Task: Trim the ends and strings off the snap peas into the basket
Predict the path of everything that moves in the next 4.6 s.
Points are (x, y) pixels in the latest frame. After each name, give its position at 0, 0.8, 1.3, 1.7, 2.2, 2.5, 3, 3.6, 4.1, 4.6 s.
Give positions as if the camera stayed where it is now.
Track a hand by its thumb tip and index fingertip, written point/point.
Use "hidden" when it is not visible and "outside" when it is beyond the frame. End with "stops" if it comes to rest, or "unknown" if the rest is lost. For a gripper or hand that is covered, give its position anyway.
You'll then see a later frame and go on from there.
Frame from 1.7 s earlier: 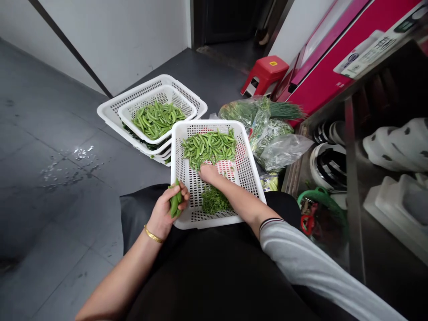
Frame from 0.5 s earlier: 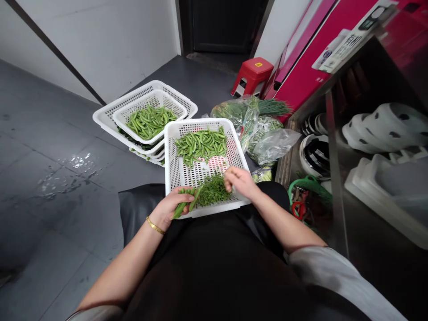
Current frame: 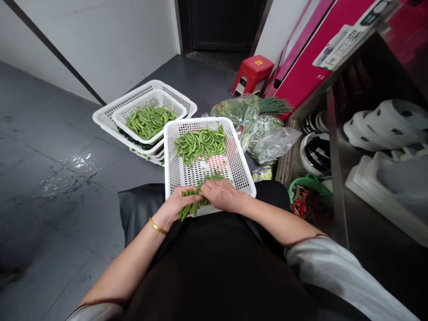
bunch of snap peas: hidden hidden (196, 173) (199, 189) (198, 191) (199, 193) (198, 201) (196, 187) (180, 182) (184, 174)
left hand: (203, 198)/(200, 198) (127, 110)/(128, 109) (202, 180)/(198, 177) (201, 184)/(199, 187) (200, 187)/(199, 189) (201, 186)/(196, 190) (200, 198)/(201, 196) (198, 191)/(199, 192) (183, 180)/(186, 182) (182, 172)/(190, 177)
right hand: (202, 192)/(204, 193) (202, 155)/(204, 155) (197, 170)/(197, 172) (201, 194)/(203, 197) (206, 191)/(208, 192) (203, 195)/(207, 197) (222, 173)/(221, 177) (205, 182)/(206, 192) (194, 159)/(190, 158) (189, 168)/(184, 168)

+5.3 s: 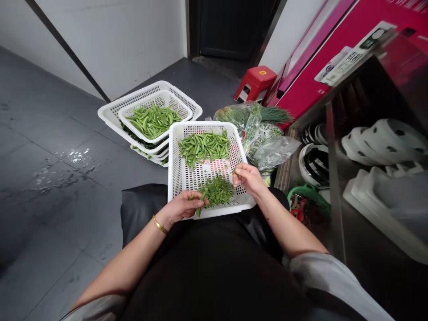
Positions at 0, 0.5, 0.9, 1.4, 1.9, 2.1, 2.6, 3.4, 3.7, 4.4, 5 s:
bunch of snap peas: (199, 204) (192, 212) (195, 188) (189, 193) (202, 196) (203, 193) (180, 181) (182, 183) (182, 183) (199, 192) (195, 204)
left hand: (204, 202)/(206, 202) (207, 201)/(206, 208) (200, 184)/(200, 191) (195, 181)/(200, 190) (206, 203)/(200, 206) (201, 196)/(203, 196) (185, 175)/(186, 177) (195, 180)/(194, 184) (194, 180)/(193, 186) (202, 186)/(201, 191) (203, 198)/(205, 203)
right hand: (230, 174)/(230, 176) (206, 203)/(209, 205) (201, 186)/(205, 188) (215, 196)/(213, 186) (208, 202)/(209, 202) (209, 194)/(210, 200) (209, 160)/(214, 160) (214, 174)/(216, 174) (210, 159)/(215, 159) (204, 197)/(211, 198) (224, 175)/(227, 178)

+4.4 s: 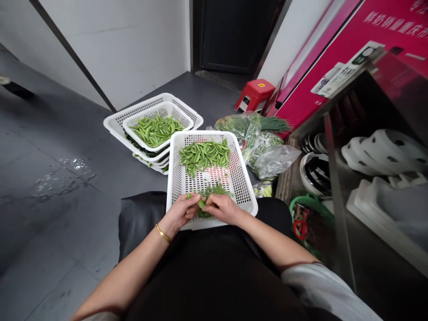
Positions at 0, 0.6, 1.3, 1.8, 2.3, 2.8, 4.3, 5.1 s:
bunch of snap peas: (199, 202) (195, 215) (166, 192) (184, 196) (193, 216) (188, 200) (170, 195) (196, 209)
left hand: (202, 196)/(201, 202) (202, 209)/(204, 213) (168, 183)/(174, 186) (196, 193)/(194, 195) (203, 206)/(204, 213) (195, 193)/(194, 197) (180, 190)/(182, 189) (207, 201)/(205, 205)
right hand: (204, 208)/(211, 209) (223, 185)/(227, 189) (213, 215)/(214, 213) (216, 169)/(218, 171) (206, 205)/(210, 210) (222, 191)/(226, 198) (192, 175)/(195, 175) (205, 197)/(208, 199)

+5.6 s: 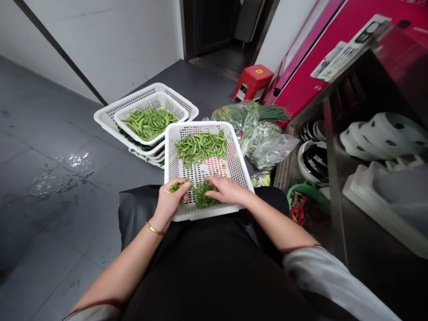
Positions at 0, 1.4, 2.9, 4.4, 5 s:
bunch of snap peas: (178, 188) (165, 177) (174, 184) (182, 180) (187, 196)
left hand: (190, 183)/(189, 183) (165, 170)/(169, 165) (182, 178)/(180, 183) (191, 178)/(189, 178) (198, 190)/(197, 193)
right hand: (209, 193)/(207, 182) (191, 168)/(200, 172) (207, 180)/(206, 173) (200, 183)/(202, 180) (197, 187)/(199, 189)

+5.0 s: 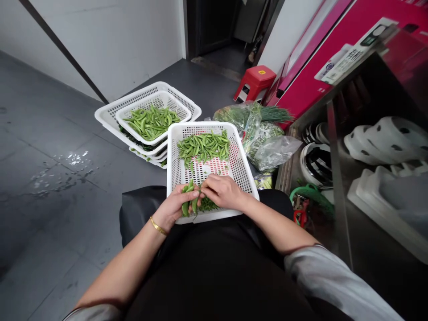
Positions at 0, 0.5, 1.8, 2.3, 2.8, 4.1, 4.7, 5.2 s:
bunch of snap peas: (190, 199) (176, 185) (162, 183) (169, 188) (191, 197) (194, 197) (173, 186) (185, 193)
left hand: (201, 193)/(200, 196) (187, 182)/(186, 181) (168, 176)/(168, 178) (179, 179)/(175, 184) (200, 196)/(198, 198) (199, 206)/(197, 197) (183, 181)/(185, 177) (197, 187)/(193, 190)
right hand: (200, 190)/(202, 192) (215, 182)/(214, 175) (216, 184)/(219, 189) (192, 172)/(196, 172) (204, 192)/(205, 195) (202, 195)/(207, 199) (197, 158)/(206, 159) (199, 206)/(205, 204)

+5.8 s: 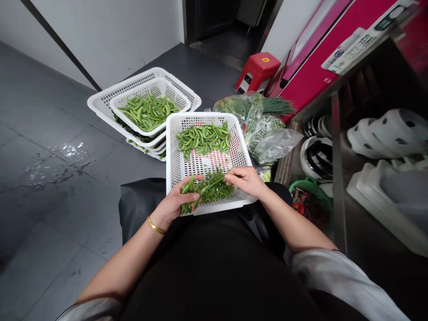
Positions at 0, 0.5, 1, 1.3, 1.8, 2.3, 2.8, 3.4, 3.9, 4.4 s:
bunch of snap peas: (189, 194) (200, 201) (168, 182) (177, 183) (188, 186) (195, 201) (194, 199) (162, 177) (176, 181) (143, 114)
left hand: (201, 196)/(203, 178) (210, 210)/(205, 207) (174, 175)/(176, 175) (187, 180)/(187, 177) (201, 182)/(200, 180) (206, 199)/(203, 198) (206, 201)/(204, 203) (168, 173)/(172, 171) (185, 176)/(186, 177) (137, 94)/(144, 102)
right hand: (226, 178)/(227, 185) (208, 203)/(213, 203) (219, 193)/(216, 185) (208, 149)/(214, 152) (208, 182)/(213, 191) (205, 210)/(212, 213) (210, 193)/(211, 195) (219, 198)/(220, 198) (208, 150)/(208, 150) (210, 153)/(206, 151)

